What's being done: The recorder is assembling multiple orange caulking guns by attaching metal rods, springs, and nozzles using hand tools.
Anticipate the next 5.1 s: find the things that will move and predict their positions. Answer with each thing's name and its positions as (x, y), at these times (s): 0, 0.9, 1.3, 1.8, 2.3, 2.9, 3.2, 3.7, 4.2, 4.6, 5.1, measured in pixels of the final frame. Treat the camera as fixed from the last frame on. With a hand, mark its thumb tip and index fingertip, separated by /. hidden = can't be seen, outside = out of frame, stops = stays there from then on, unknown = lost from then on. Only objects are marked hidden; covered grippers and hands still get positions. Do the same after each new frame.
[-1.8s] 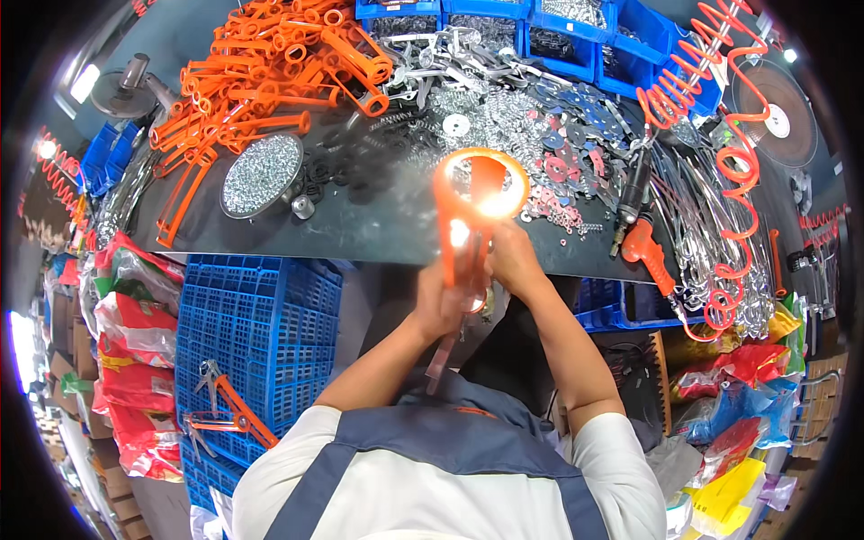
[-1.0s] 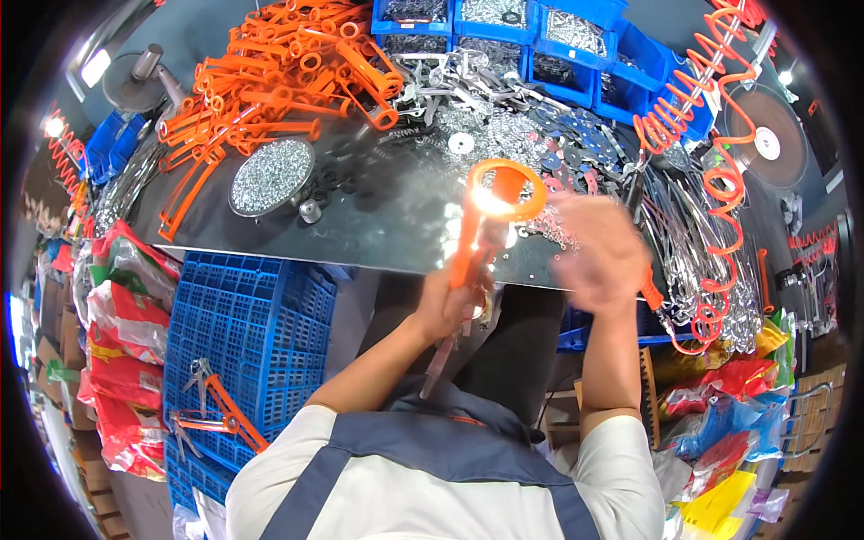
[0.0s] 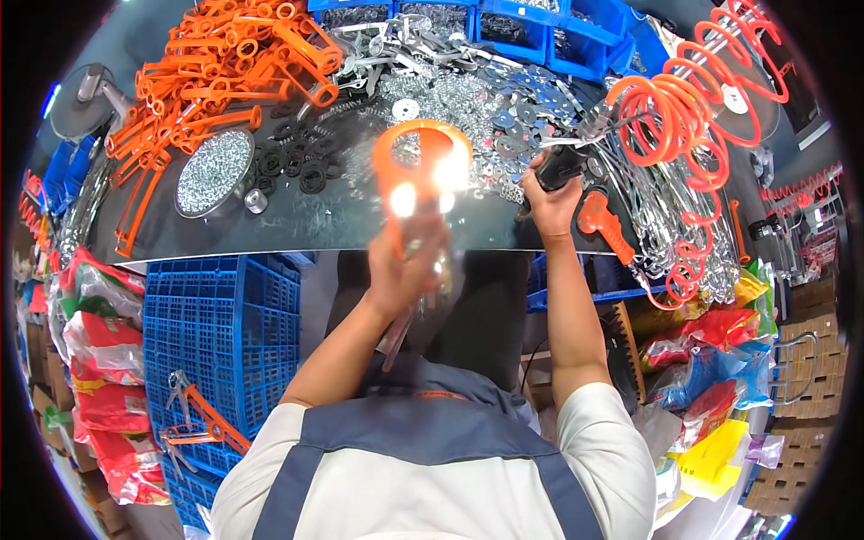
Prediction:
orange caulking gun: (419, 232) (419, 222) (415, 227) (404, 228) (277, 267) (199, 341) (204, 412) (192, 401) stops
black pneumatic screwdriver: (558, 170) outside (474, 27) (545, 134) (585, 156) stops
silver caulking gun handle: hidden hidden hidden hidden hidden hidden hidden hidden hidden (305, 37) (407, 236)
left hand: (440, 236)/(436, 223) (452, 223)/(432, 177) (451, 221)/(450, 222) (430, 240)/(436, 230) (231, 227)/(246, 222) (209, 343)/(201, 328) (192, 421)/(190, 406) (370, 75)/(370, 72) (346, 54)/(334, 62) (289, 62)/(281, 60) (398, 291)/(398, 276)
right hand: (528, 172)/(541, 158) outside (406, 75)/(409, 37) (534, 158)/(555, 149) (392, 320)/(411, 249) (387, 319)/(374, 298) (431, 291)/(420, 282) (416, 258)/(417, 242) (400, 253)/(404, 246) (405, 242)/(408, 232) (410, 243)/(419, 260)

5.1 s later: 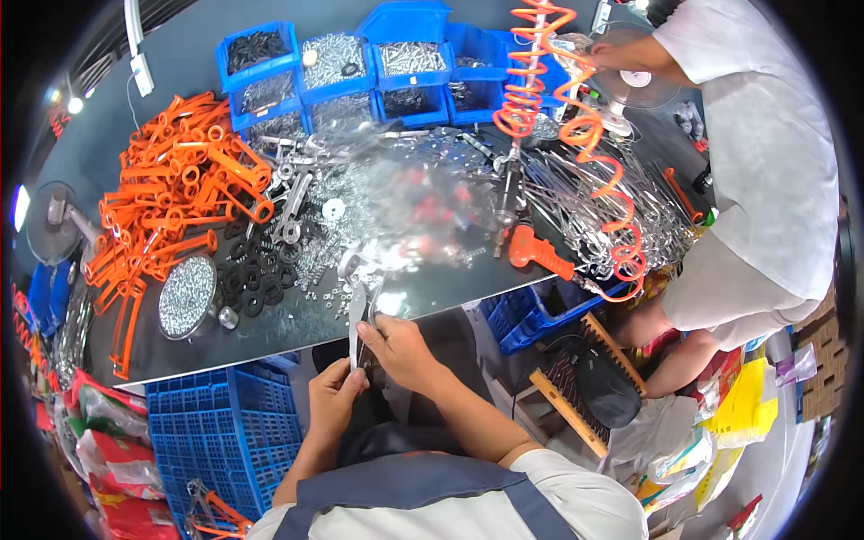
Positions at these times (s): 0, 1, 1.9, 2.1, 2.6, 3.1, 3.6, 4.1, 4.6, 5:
silver caulking gun handle: (356, 321) (302, 401) (329, 400) (331, 377) (342, 379) (331, 383) (328, 400) (348, 400) (358, 407) (357, 402)
left hand: (363, 370)/(360, 357) (317, 389)/(296, 343) (316, 385)/(302, 347) (324, 364)/(308, 342) (341, 359)/(324, 343) (327, 366)/(317, 350) (314, 367)/(316, 356) (326, 361)/(328, 347) (339, 364)/(337, 354) (347, 376)/(341, 349)
right hand: (359, 327)/(373, 339) (485, 253)/(486, 244) (372, 250)/(372, 241) (367, 287)/(368, 287) (347, 350)/(350, 345) (339, 355)/(340, 347) (415, 222)/(415, 218) (390, 307)/(388, 303) (349, 370)/(340, 364) (356, 384)/(344, 373)

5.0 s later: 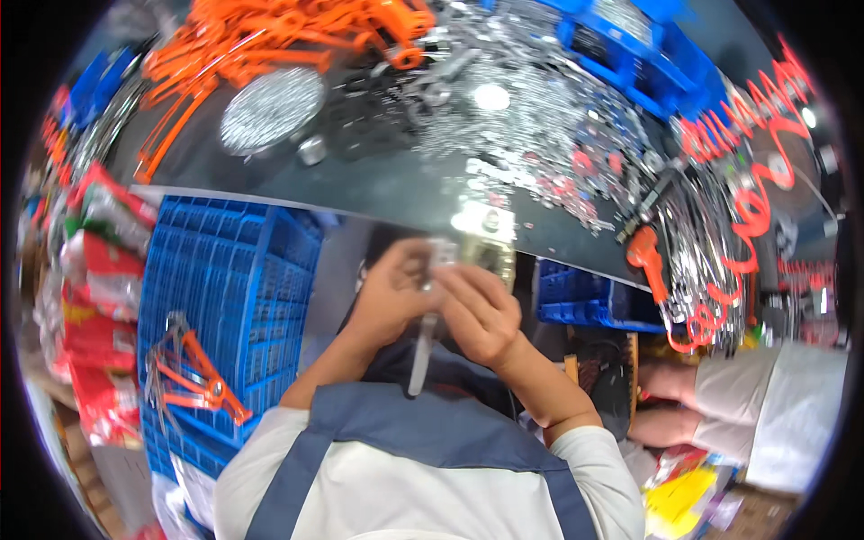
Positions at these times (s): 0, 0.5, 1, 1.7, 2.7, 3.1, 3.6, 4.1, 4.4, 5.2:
silver caulking gun handle: (429, 317) (378, 285) (405, 295) (425, 295) (393, 271) (345, 279) (378, 267) (407, 254) (425, 261) (446, 289)
metal plunger rod: hidden hidden (629, 316) (542, 321) (488, 345) (486, 337) (483, 323) (496, 336) (503, 339) (501, 344)
left hand: (437, 285)/(435, 250) (380, 238)/(388, 215) (411, 258)/(419, 234) (441, 273)/(422, 219) (360, 323)/(360, 272) (347, 338)/(402, 263) (454, 279)/(467, 236) (482, 265)/(489, 249) (494, 281)/(498, 228) (502, 312)/(519, 289)
right hand: (446, 300)/(444, 284) (665, 272)/(669, 272) (593, 356)/(587, 329) (534, 312)/(536, 280) (473, 270)/(469, 231) (430, 312)/(416, 278) (541, 197)/(544, 188) (549, 227)/(547, 218) (519, 262)/(522, 253) (516, 304)/(504, 265)

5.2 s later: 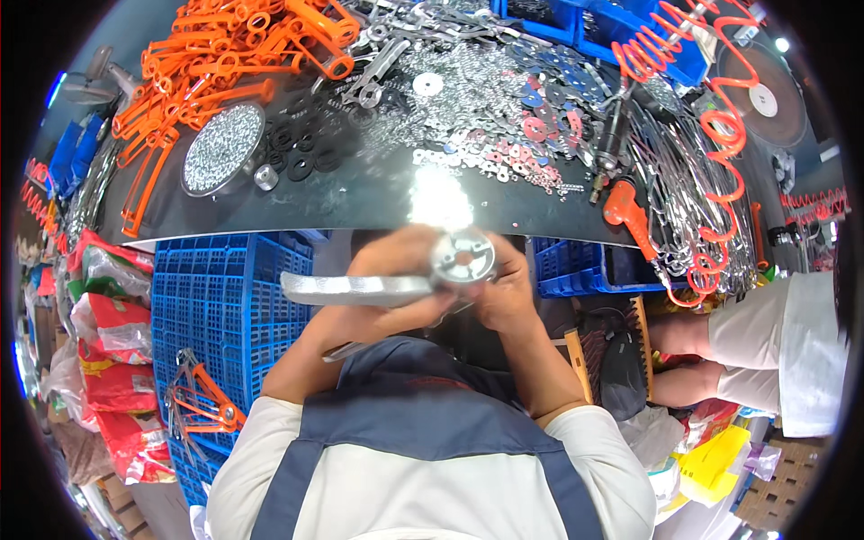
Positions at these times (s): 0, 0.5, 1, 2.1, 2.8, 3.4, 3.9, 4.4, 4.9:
silver caulking gun handle: (385, 285) (360, 294) (382, 296) (373, 319) (431, 301) (446, 305) (437, 303) stops
left hand: (448, 300)/(461, 274) (421, 291)/(428, 277) (446, 297)/(447, 282) (431, 309)/(454, 267) (463, 284)/(459, 253) (464, 297)/(467, 253) (436, 279)/(438, 262) (434, 281)/(443, 269) (419, 277)/(431, 254)
right hand: (466, 289)/(453, 250) (577, 187)/(572, 172) (461, 227)/(452, 189) (484, 264)/(455, 250) (458, 185)/(457, 177) (396, 123)/(404, 121) (451, 233)/(462, 228) (459, 244)/(470, 240) (520, 135)/(535, 119)

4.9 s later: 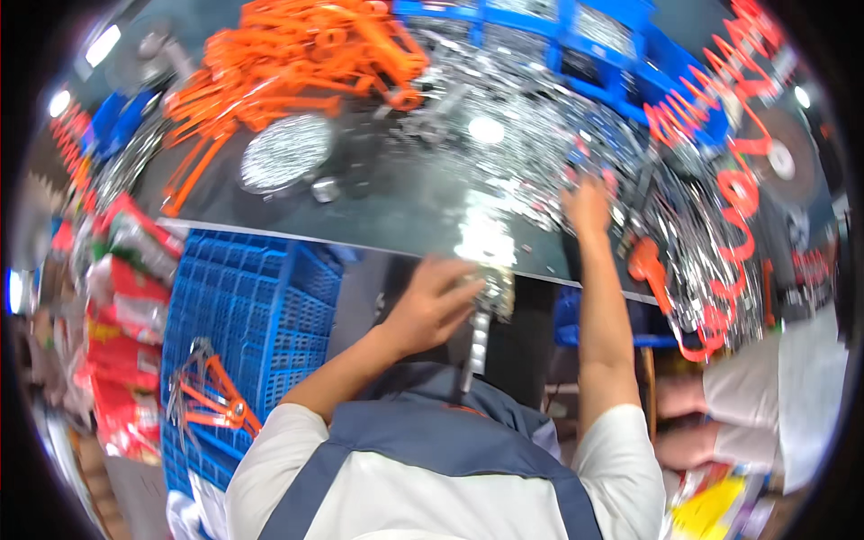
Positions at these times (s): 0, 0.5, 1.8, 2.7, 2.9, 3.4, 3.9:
orange caulking gun frame: (193, 171) (214, 148) (262, 84) (494, 211) (482, 215) (486, 240) (493, 217)
blue metal disc: hidden hidden (625, 206) (505, 288) (497, 284) (494, 296) (497, 286)
left hand: (463, 307)/(480, 287) (203, 183)/(187, 158) (276, 100)/(282, 77) (483, 310)/(489, 272) (481, 314)/(484, 271) (468, 319)/(480, 276) (475, 310)/(473, 294)
right hand: (566, 190)/(581, 176) (593, 216)/(598, 209) (621, 215)/(629, 198) (517, 300)/(523, 294) (508, 311)/(508, 300) (516, 325)/(512, 314) (503, 318)/(498, 305)

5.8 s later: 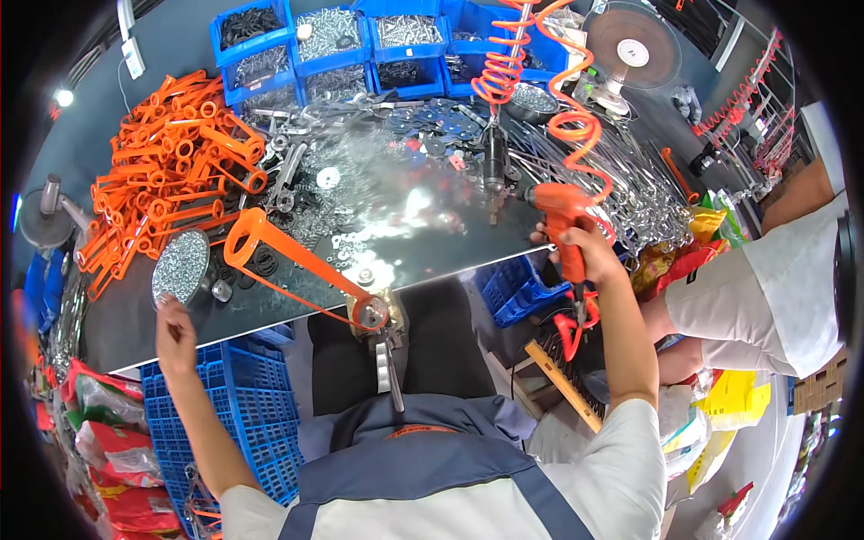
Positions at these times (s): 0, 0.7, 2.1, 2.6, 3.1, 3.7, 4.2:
orange caulking gun frame: (297, 267) (297, 267) (360, 277) (364, 248) (342, 247) stops
orange pneumatic drill: (564, 216) (457, 336) (432, 279) (407, 270) (476, 305) (466, 345) (466, 346)
left hand: (157, 305)/(164, 293) (329, 366)/(339, 360) (389, 339)/(389, 334) (388, 345)/(391, 323) (330, 353)/(334, 343) (350, 355)/(371, 356) (353, 365)/(353, 363)
right hand: (563, 238)/(545, 214) (460, 388)/(431, 356) (452, 313)/(432, 298) (417, 289)/(422, 285) (486, 352)/(460, 314) (463, 389)/(447, 366) (462, 392)/(443, 365)

